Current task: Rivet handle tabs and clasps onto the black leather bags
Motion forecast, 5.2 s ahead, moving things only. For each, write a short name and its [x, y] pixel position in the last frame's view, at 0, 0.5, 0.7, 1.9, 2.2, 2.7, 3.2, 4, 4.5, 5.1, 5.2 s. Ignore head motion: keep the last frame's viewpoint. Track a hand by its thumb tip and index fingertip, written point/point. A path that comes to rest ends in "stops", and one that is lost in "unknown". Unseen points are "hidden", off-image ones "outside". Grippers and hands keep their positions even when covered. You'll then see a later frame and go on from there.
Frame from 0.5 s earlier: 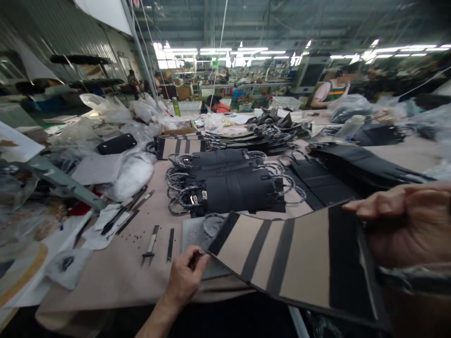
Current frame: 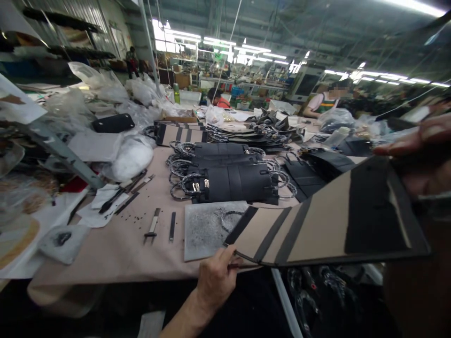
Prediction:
black leather bag panel with handles and gold clasp: [303, 228] [244, 180] [230, 196] stops
thin metal punch rod: hidden hidden [210, 220] [192, 229] [184, 226] [171, 227] [176, 225] [181, 224] stops
flat steel pronged punch with crossbar: [153, 225] [153, 225] [153, 225] [153, 225] [153, 225] [153, 225] [153, 225] [153, 225] [156, 220] [176, 214] [189, 216]
left hand: [232, 258]/[237, 247] [222, 212]/[221, 224] [215, 219]/[214, 224] [197, 223]/[196, 225] [191, 221]/[186, 223] [176, 219]/[170, 221] [181, 218]/[177, 218] [176, 229]/[170, 230] [160, 229]/[151, 227] [185, 216]/[176, 217] [196, 218]/[189, 216]

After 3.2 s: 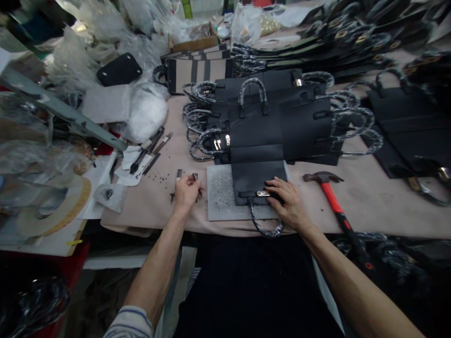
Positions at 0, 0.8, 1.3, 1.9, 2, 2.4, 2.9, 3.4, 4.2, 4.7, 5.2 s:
flat steel pronged punch with crossbar: [178, 179] [178, 179] [179, 181] [193, 177] [208, 179] [221, 189] [227, 189] stops
left hand: [203, 180]/[199, 179] [200, 189]/[194, 190] [184, 188]/[176, 186] [204, 180]/[196, 180] [216, 182]/[210, 180] [230, 192]/[228, 188] [239, 192]/[237, 189] stops

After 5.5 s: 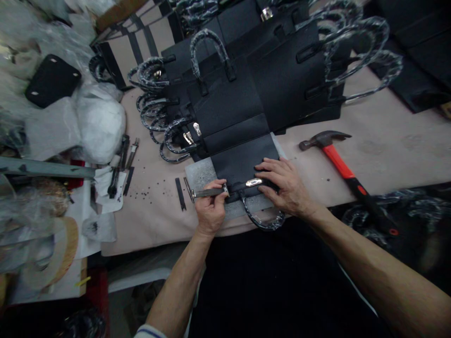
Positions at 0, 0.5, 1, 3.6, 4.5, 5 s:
flat steel pronged punch with crossbar: [209, 192] [219, 188] [228, 185] [225, 189] [221, 191] [212, 189]
left hand: [224, 191]/[222, 188] [230, 190]/[231, 187] [231, 191]/[234, 186] [233, 199]/[234, 193] [226, 193]/[227, 190] [225, 192]/[225, 189]
right hand: [260, 186]/[255, 177] [260, 187]/[254, 178] [317, 172]/[317, 160] [258, 186]/[255, 176] [258, 187]/[254, 172] [257, 187]/[255, 170]

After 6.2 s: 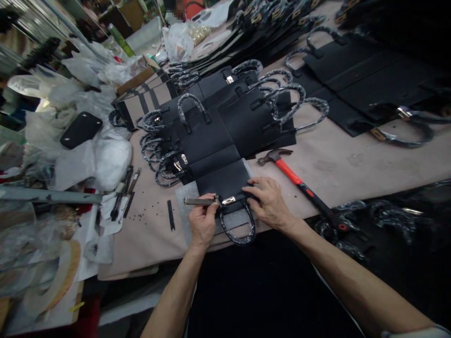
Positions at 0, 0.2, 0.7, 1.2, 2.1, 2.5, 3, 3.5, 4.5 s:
flat steel pronged punch with crossbar: [201, 201] [207, 198] [227, 195] [225, 192] [225, 191] [225, 191] [225, 191] [225, 192] [229, 193]
left hand: [215, 202]/[214, 199] [223, 197]/[222, 195] [240, 195]/[240, 192] stops
right hand: [251, 198]/[243, 189] [256, 192]/[252, 188] [263, 208]/[249, 201] [263, 206]/[249, 200] [263, 205]/[248, 199] [263, 206]/[247, 199] [262, 203]/[248, 200] [267, 210]/[249, 200] [268, 211]/[249, 200]

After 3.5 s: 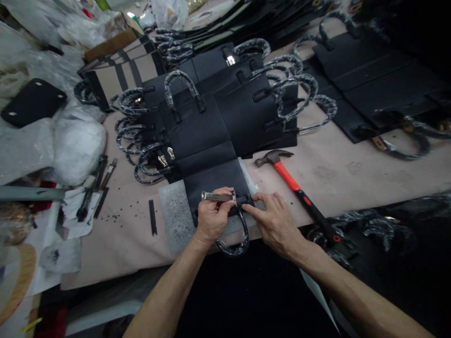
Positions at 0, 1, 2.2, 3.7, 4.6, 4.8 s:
flat steel pronged punch with crossbar: [218, 197] [222, 199] [231, 204] [234, 212] [233, 216] [233, 216]
left hand: [232, 200]/[233, 197] [236, 200]/[236, 198] [241, 203]/[244, 199] [243, 204]/[246, 203] stops
right hand: [262, 217]/[243, 206] [262, 218]/[243, 206] [261, 223]/[244, 208] [274, 201]/[262, 195] [240, 189]/[241, 189] [241, 189]/[244, 186]

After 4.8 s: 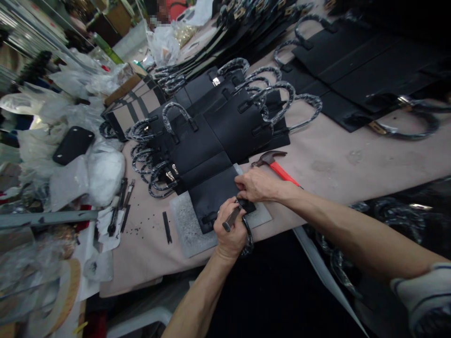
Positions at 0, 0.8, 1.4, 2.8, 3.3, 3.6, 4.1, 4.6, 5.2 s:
claw hammer with red and black handle: [292, 183] [292, 183] [292, 183] [371, 260] [304, 193] [298, 193] stops
flat steel pronged punch with crossbar: [232, 219] [230, 212] [236, 203] [235, 204] [236, 204] [237, 212] [239, 227] [137, 227] [133, 245]
right hand: [240, 193]/[242, 190] [242, 196]/[239, 187] [268, 179]/[269, 178] [342, 259]/[356, 263] [299, 193]/[301, 199] unknown

